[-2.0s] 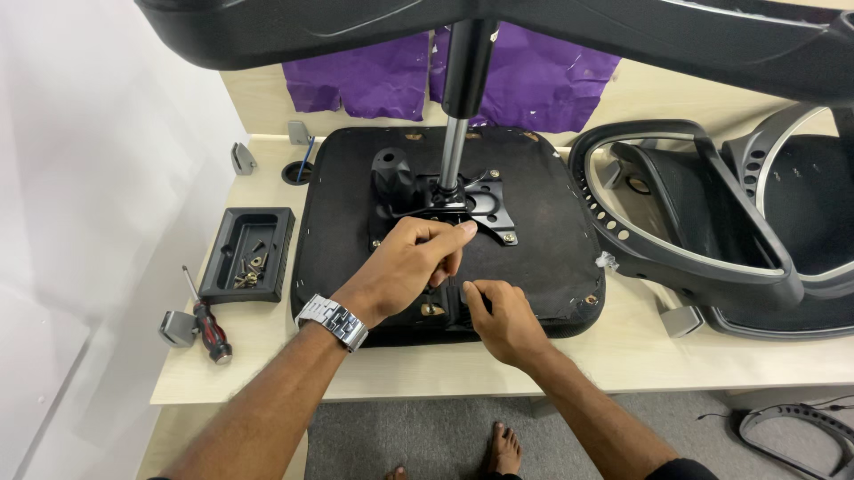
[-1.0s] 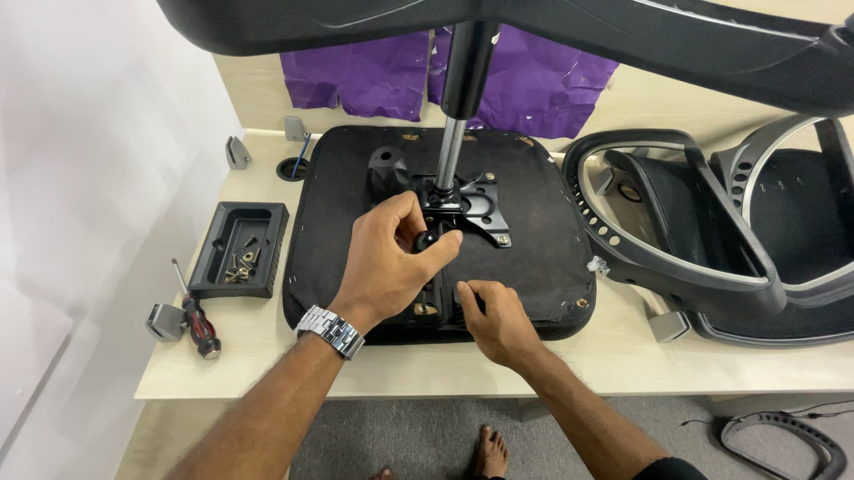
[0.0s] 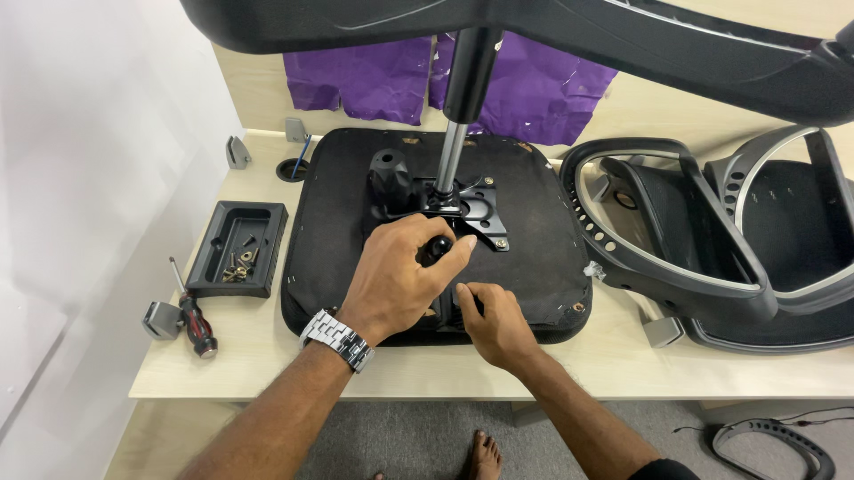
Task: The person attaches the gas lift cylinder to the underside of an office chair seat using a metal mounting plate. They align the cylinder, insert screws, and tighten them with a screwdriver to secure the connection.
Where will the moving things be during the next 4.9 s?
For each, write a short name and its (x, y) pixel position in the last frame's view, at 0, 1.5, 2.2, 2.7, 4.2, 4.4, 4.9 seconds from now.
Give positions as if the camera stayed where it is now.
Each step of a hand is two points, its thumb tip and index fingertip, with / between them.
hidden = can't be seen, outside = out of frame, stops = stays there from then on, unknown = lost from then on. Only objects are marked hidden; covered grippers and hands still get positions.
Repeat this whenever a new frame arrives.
black-handled screwdriver: (436, 257) (420, 248) (447, 252) (429, 254) (413, 257) (426, 266) (433, 266)
left hand: (470, 245)/(450, 255) (445, 230)/(434, 256) (482, 240)/(473, 250) (460, 237)/(446, 276) (455, 233)/(430, 281) (430, 216)/(443, 260) (459, 229)/(439, 256)

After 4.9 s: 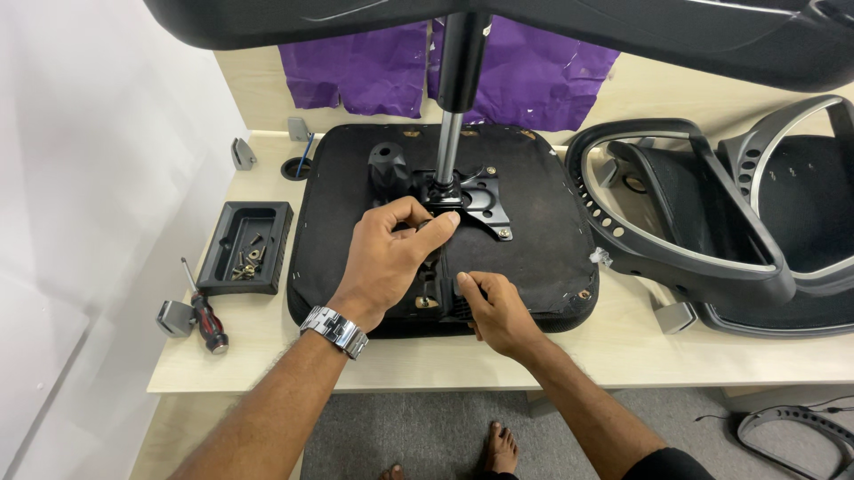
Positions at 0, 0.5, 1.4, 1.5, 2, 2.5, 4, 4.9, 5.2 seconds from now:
black-handled screwdriver: (427, 259) (417, 264) (420, 244) (428, 248) (421, 238) (409, 239) (417, 234) (401, 237) (414, 237)
left hand: (451, 221)/(432, 249) (424, 195)/(432, 245) (447, 214)/(437, 236) (443, 217)/(431, 242) (411, 186)/(445, 207) (448, 201)/(424, 216) (408, 183)/(437, 201) (427, 182)/(429, 237) (395, 179)/(433, 198)
right hand: (459, 272)/(469, 310) (489, 258)/(470, 300) (527, 299)/(578, 266) stops

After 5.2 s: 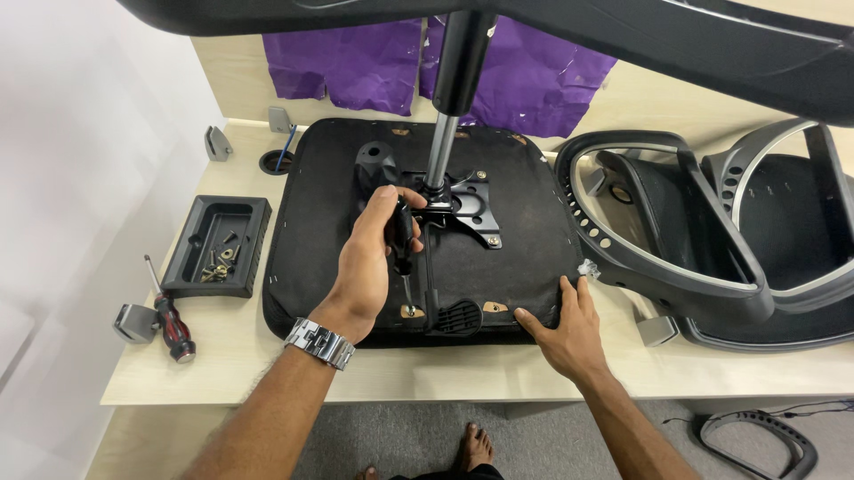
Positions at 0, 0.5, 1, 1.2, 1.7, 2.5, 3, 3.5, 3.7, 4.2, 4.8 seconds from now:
black-handled screwdriver: (403, 253) (419, 263) (406, 270) (400, 264) (431, 254) (416, 262) (438, 255) (423, 269) (429, 271) (426, 256) (411, 267)
left hand: (386, 192)/(424, 213) (451, 220)/(405, 238) (421, 215)/(446, 251) (420, 200)/(414, 264) (455, 226)/(452, 226) (418, 201)/(445, 237) (474, 252)/(441, 254) (474, 261)/(457, 301) (431, 223)/(465, 250) (465, 250)/(419, 248) (419, 207)/(434, 249)

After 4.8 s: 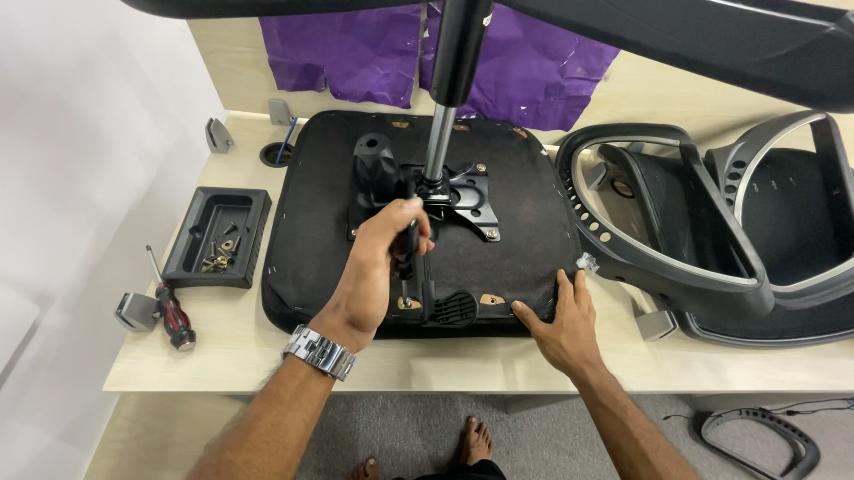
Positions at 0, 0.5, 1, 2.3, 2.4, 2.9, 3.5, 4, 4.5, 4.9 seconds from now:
black-handled screwdriver: (406, 257) (403, 311) (350, 296) (510, 327) (510, 327) (501, 319) (514, 311) (376, 313) (361, 307) (382, 309)
brass bolt with washer: (404, 301) (404, 301) (404, 301) (407, 293) (409, 292) (366, 292) (291, 325) (336, 309) (324, 314) (348, 309)
left hand: (413, 197)/(429, 239) (424, 226)/(412, 251) (346, 221)/(362, 242) (408, 299)/(404, 298) (406, 297)/(402, 299) (361, 290)/(376, 287) (283, 319)/(302, 318) (312, 309)/(335, 314) (308, 292)/(332, 328) (338, 307)/(360, 304)
right hand: (516, 307)/(565, 274) (517, 300)/(564, 269) (514, 298)/(564, 267) (486, 324)/(498, 340) (486, 324)/(498, 338) (477, 317)/(487, 329) (478, 301)/(492, 319) (321, 329)/(321, 334) (324, 320)/(326, 346) (350, 310)/(368, 344)

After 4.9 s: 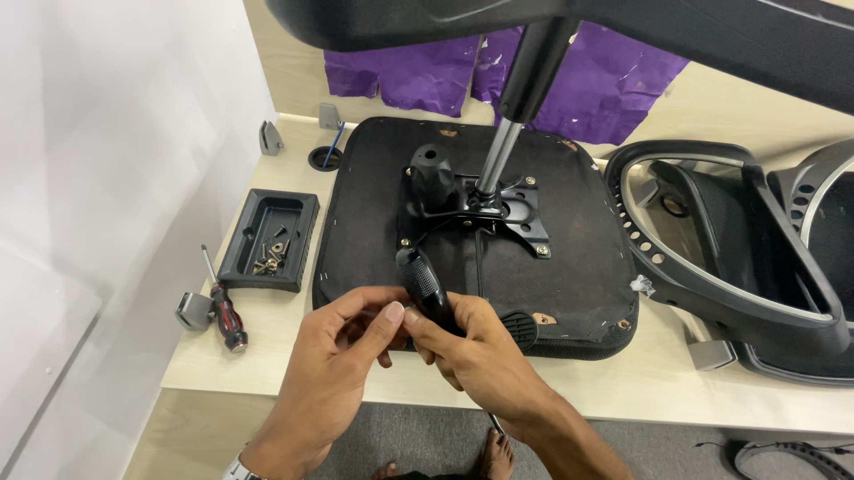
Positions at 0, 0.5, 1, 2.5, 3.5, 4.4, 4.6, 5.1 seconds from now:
black-handled screwdriver: (439, 312) (512, 325) (568, 333) (549, 327) (545, 374) (528, 373) (531, 372) (522, 376)
office chair seat with gas lift and wheeled base: (476, 235) (476, 235) (476, 235) (485, 248) (476, 284) (542, 328) (518, 338) (493, 350)
left hand: (398, 308)/(416, 306) (297, 269)/(288, 263) (269, 265)/(258, 260) (337, 300)/(311, 295) (325, 304)/(289, 285) (215, 40)/(184, 156) (175, 24)/(149, 146) outside/(132, 79)
right hand: (408, 311)/(423, 346) (482, 314)/(474, 341) (542, 316)/(545, 343) (507, 327)/(522, 354) (499, 378)/(516, 416) (486, 416)/(510, 426) (487, 414)/(513, 426) (492, 411)/(515, 417)

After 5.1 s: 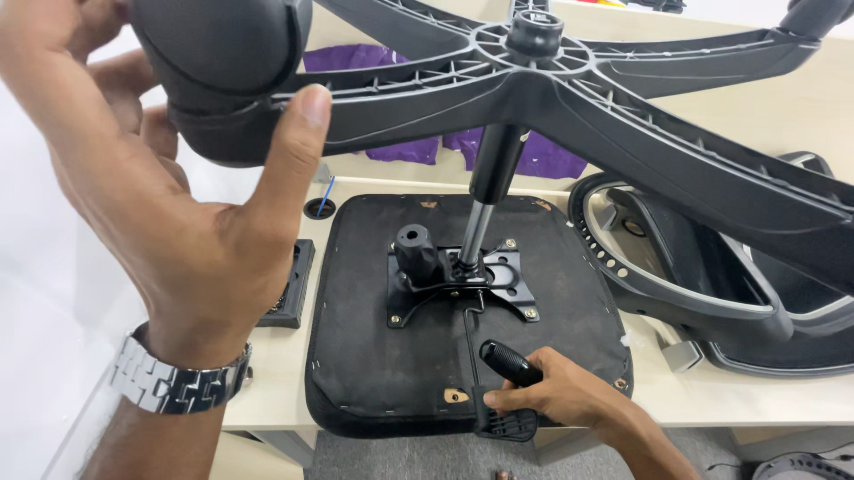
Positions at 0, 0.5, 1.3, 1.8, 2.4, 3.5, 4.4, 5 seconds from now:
black-handled screwdriver: (516, 369) (515, 357) (517, 357) (512, 357) (503, 360) (489, 324) (481, 296) (458, 259)
pink and clear plastic strip: hidden outside (222, 39) outside (181, 202) hidden hidden hidden
left hand: (224, 87)/(228, 164) (224, 31)/(204, 96) (130, 55)/(114, 82) (76, 85)/(71, 89) (197, 211)/(181, 212) (307, 389)/(309, 363) (355, 353)/(327, 304) (381, 374)/(339, 293)
right hand: (492, 402)/(514, 407) (490, 389)/(506, 399) (490, 387)/(512, 398) (490, 387)/(512, 398) (481, 389)/(504, 397) (470, 341)/(485, 357) (461, 307)/(475, 323) (436, 268)/(445, 263)

